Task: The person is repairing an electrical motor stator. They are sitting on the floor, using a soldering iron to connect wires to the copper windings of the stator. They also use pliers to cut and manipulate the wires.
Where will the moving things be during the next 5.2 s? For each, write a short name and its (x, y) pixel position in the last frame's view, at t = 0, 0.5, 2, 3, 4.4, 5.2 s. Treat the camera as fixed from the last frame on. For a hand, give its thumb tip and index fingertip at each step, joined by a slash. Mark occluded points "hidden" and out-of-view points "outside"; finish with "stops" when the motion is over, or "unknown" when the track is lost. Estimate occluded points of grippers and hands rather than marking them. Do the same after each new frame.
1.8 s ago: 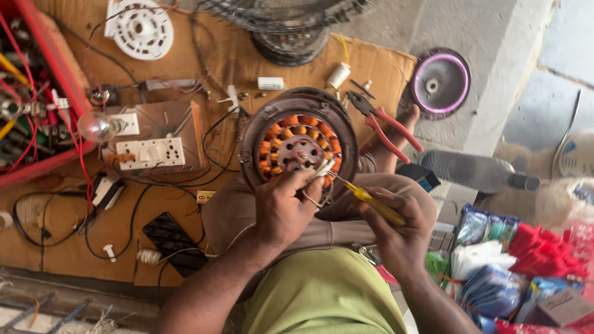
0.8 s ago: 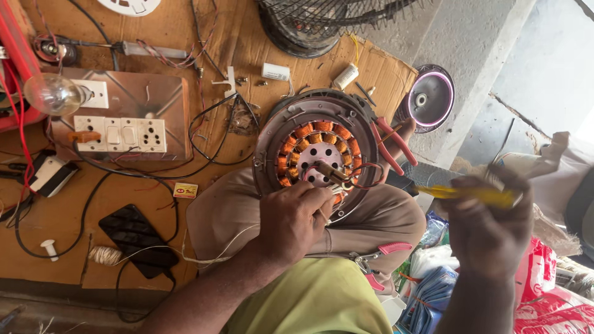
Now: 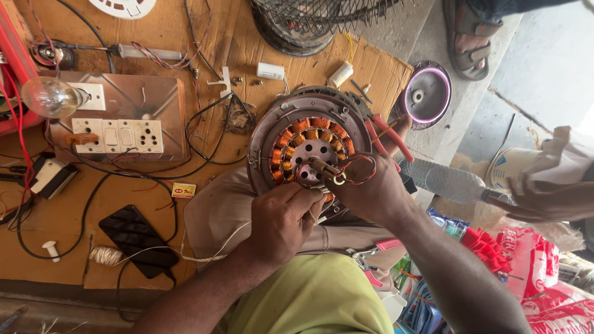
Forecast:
cream insulation sleeve: hidden hidden (319, 231) (330, 238) (288, 244) (286, 243)
spool of white thread: (106, 256) (106, 256) (106, 256) (106, 256) (126, 273) (152, 283)
left hand: (322, 199)/(319, 197) (321, 200)/(316, 197) (331, 187)/(328, 190) (339, 205)/(320, 202) (300, 205)/(314, 186) (299, 192)/(304, 187)
right hand: (325, 178)/(334, 177) (315, 180)/(319, 170) (331, 203)/(333, 188) (335, 201)/(337, 195) (339, 200)/(340, 188) (322, 208)/(328, 198)

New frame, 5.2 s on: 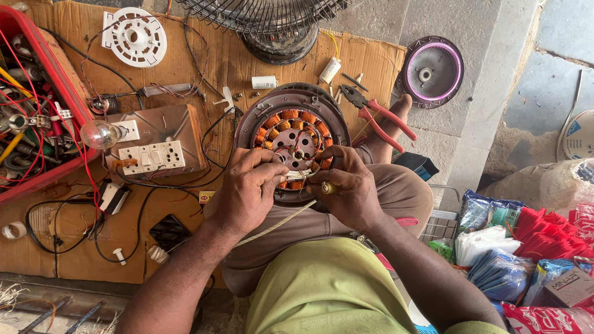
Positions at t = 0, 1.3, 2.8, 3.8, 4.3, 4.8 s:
cream insulation sleeve: (277, 225) (269, 225) (273, 226) (284, 219) (288, 218) (277, 223)
left hand: (283, 177)/(286, 172) (271, 173)/(293, 167) (293, 180)/(294, 170) (283, 190)/(281, 185) (287, 181)/(289, 169) (283, 176)/(294, 168)

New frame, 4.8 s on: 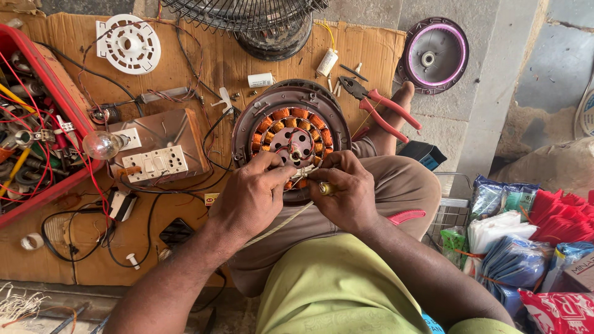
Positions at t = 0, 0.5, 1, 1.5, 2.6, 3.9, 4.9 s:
cream insulation sleeve: (280, 225) (277, 225) (273, 226) (274, 225) (272, 227) (270, 228) (269, 232)

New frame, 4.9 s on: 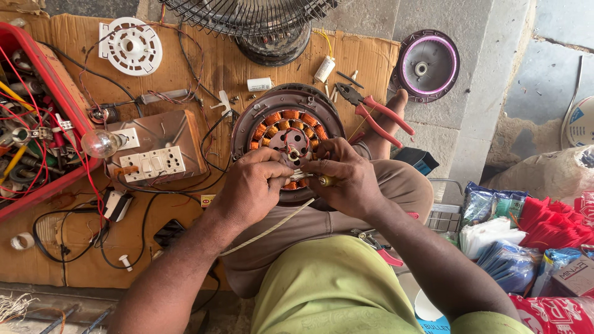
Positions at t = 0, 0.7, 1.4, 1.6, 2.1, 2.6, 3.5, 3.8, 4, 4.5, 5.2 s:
yellow screwdriver: (325, 180) (324, 183) (325, 179) (326, 178) (327, 176) (363, 152) hidden hidden hidden hidden hidden
cream insulation sleeve: (269, 230) (269, 230) (269, 228) (269, 229) (303, 204) (305, 203) hidden hidden hidden (306, 203) (305, 207)
left hand: (283, 176)/(290, 171) (288, 177)/(289, 170) (284, 175)/(293, 174) (288, 180)/(294, 174) (305, 173)/(305, 164) (304, 169)/(304, 161) (302, 163)/(301, 160) (304, 163)/(303, 160) (305, 164)/(304, 161) (299, 165)/(301, 159) (302, 165)/(299, 156)
right hand: (310, 183)/(302, 167) (313, 177)/(306, 165) (314, 179)/(307, 164) (316, 179)/(307, 164) (315, 179)/(309, 165) (355, 161)/(354, 151) (303, 191)/(311, 185) (305, 191)/(311, 185) (315, 190)/(315, 183) (331, 168)/(327, 168) (331, 180)/(330, 180)

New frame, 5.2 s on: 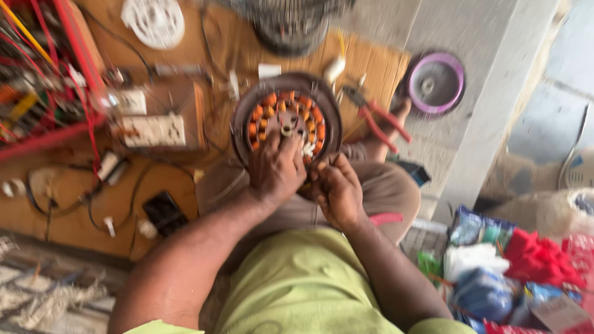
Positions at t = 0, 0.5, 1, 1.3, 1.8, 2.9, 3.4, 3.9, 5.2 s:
cream insulation sleeve: (293, 186) (292, 187) (284, 190) (280, 195) (295, 190) (202, 228) stops
left hand: (300, 145)/(298, 136) (297, 145)/(300, 139) (305, 157)/(307, 157) (302, 158)/(306, 158) (300, 150)/(303, 156) (300, 142)/(307, 143) (300, 142)/(308, 144) (296, 141)/(303, 142) (300, 135)/(306, 138)
right hand: (325, 166)/(324, 165) (325, 170)/(323, 166) (327, 175)/(323, 174) (331, 171)/(326, 168) (327, 154)/(326, 157) (330, 159)/(329, 157) (326, 181)/(326, 183) (334, 177)/(335, 177) (333, 154)/(330, 155)

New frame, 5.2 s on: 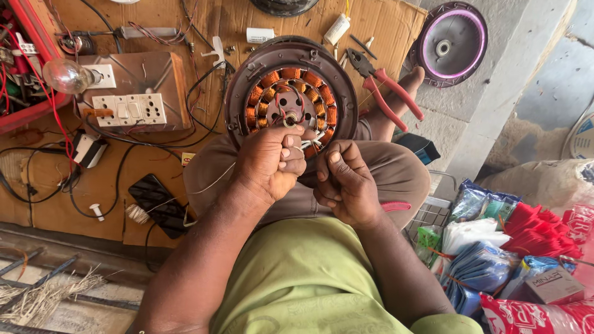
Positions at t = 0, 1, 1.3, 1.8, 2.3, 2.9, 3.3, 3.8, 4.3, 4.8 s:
round motor stator with copper windings: (291, 109) (295, 129) (295, 126) (297, 126) (298, 119) (297, 119) (299, 120) (295, 114) (297, 127) (286, 129)
left hand: (299, 130)/(306, 133) (306, 159)/(308, 153) (304, 155)/(303, 153) (298, 149)/(302, 142) (305, 149)/(304, 155) (297, 152)/(297, 152) (296, 157)/(294, 160) (290, 148)/(292, 151) (296, 158)/(300, 161) (288, 160)/(287, 164)
right hand: (338, 153)/(334, 154) (316, 142)/(316, 135) (316, 137)/(319, 131) (311, 142)/(309, 134) (316, 162)/(315, 147) (334, 167)/(331, 163) (334, 140)/(330, 147) (329, 148)/(327, 154) (305, 194)/(306, 189) (378, 228)/(376, 208)

